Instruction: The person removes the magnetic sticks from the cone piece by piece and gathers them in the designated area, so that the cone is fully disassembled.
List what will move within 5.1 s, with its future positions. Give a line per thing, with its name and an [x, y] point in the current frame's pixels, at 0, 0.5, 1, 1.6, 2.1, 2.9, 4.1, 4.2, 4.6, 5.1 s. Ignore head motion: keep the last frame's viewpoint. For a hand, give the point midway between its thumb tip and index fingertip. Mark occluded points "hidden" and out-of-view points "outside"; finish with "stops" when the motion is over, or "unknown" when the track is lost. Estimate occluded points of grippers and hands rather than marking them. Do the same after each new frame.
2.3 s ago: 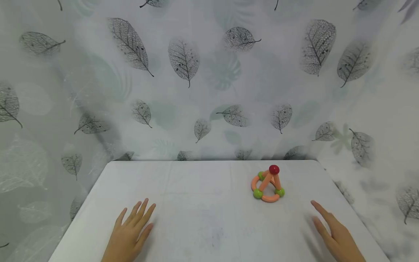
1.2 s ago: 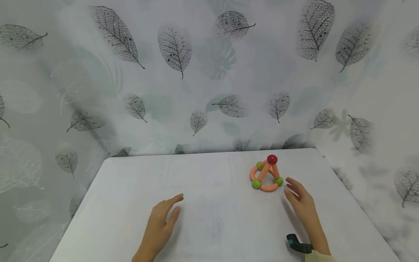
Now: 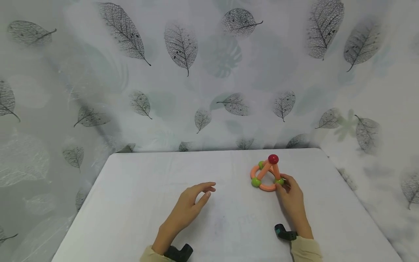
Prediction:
orange magnetic ring with green balls: [266, 176] [263, 178] [256, 183] [250, 187] [239, 193] [228, 201] stops
red magnetic ball: [273, 159] [269, 160] [261, 166] [254, 170] [242, 176] [229, 183] stops
straight orange magnetic stick: [266, 162] [260, 166] [255, 169] [248, 173] [236, 179] hidden hidden hidden hidden hidden
straight orange magnetic stick: [264, 171] [260, 172] [253, 179] [247, 184] [235, 190] [224, 199] stops
left hand: [215, 188] [221, 190] [222, 192] [223, 193] [226, 189] [232, 184] stops
right hand: [281, 180] [277, 181] [270, 183] [263, 186] [251, 192] [240, 197] stops

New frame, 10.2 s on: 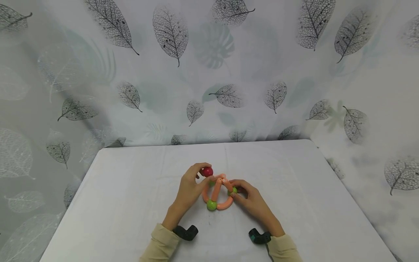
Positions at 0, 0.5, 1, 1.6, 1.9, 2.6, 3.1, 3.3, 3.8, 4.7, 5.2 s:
orange magnetic ring with green balls: [219, 194] [218, 194] [218, 194] [218, 194] [218, 194] [218, 193] [218, 193] [218, 193] [220, 193] [224, 194] [228, 196]
red magnetic ball: [207, 172] [198, 173] [188, 172] [188, 175] stops
straight orange magnetic stick: [217, 190] [216, 190] [217, 190] [216, 190] [216, 190] [216, 189] [217, 189] [217, 190] [218, 190] [225, 191] [232, 193]
left hand: [214, 172] [203, 173] [193, 172] [194, 175] [195, 175] [194, 172] [191, 169] [192, 169] [202, 172] [218, 182] [222, 187]
right hand: [231, 189] [231, 190] [231, 190] [232, 190] [232, 190] [231, 190] [231, 190] [231, 190] [233, 190] [236, 186] [239, 184]

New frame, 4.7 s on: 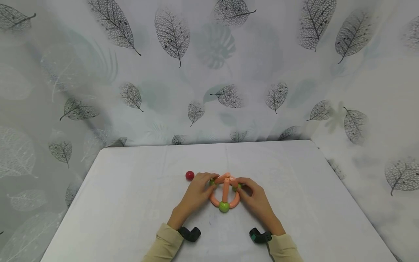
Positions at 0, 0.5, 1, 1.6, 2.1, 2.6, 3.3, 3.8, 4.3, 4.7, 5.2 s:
straight orange magnetic stick: [222, 178] [224, 182] [223, 183] [220, 183] [219, 186] [220, 188] [218, 187] [208, 175] [194, 166] [184, 163] [178, 168]
left hand: [219, 182] [222, 187] [222, 189] [221, 189] [221, 190] [222, 190] [221, 189] [207, 180] [191, 172] [180, 169] [175, 174]

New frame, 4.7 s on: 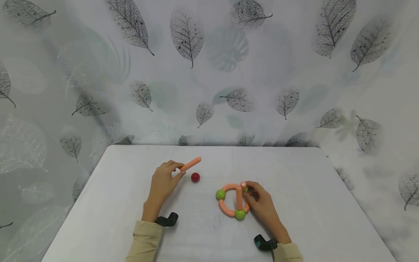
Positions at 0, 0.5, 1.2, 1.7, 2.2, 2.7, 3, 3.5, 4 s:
orange magnetic ring with green balls: [234, 200] [234, 200] [234, 201] [233, 201] [233, 200] [233, 200] [235, 197] [237, 194] [240, 191]
straight orange magnetic stick: [191, 164] [184, 169] [184, 172] stops
straight orange magnetic stick: [239, 198] [239, 198] [239, 199] [238, 200] [239, 199] [238, 198] [239, 196] [240, 192] [241, 189]
left hand: [186, 170] [180, 174] [179, 177] [178, 177] [178, 176] [179, 174] [179, 173] [181, 172] [191, 171]
right hand: [246, 190] [246, 190] [245, 190] [244, 191] [244, 189] [244, 190] [248, 188] [251, 188] [254, 187]

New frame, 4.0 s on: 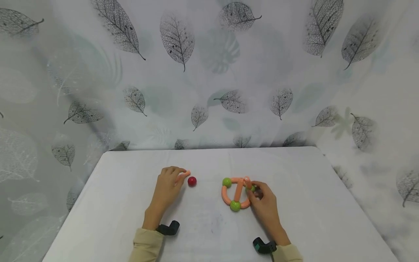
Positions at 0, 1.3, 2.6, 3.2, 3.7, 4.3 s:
left hand: [188, 175] [230, 194] [236, 193] [236, 196] stops
right hand: [252, 188] [251, 188] [246, 188] stops

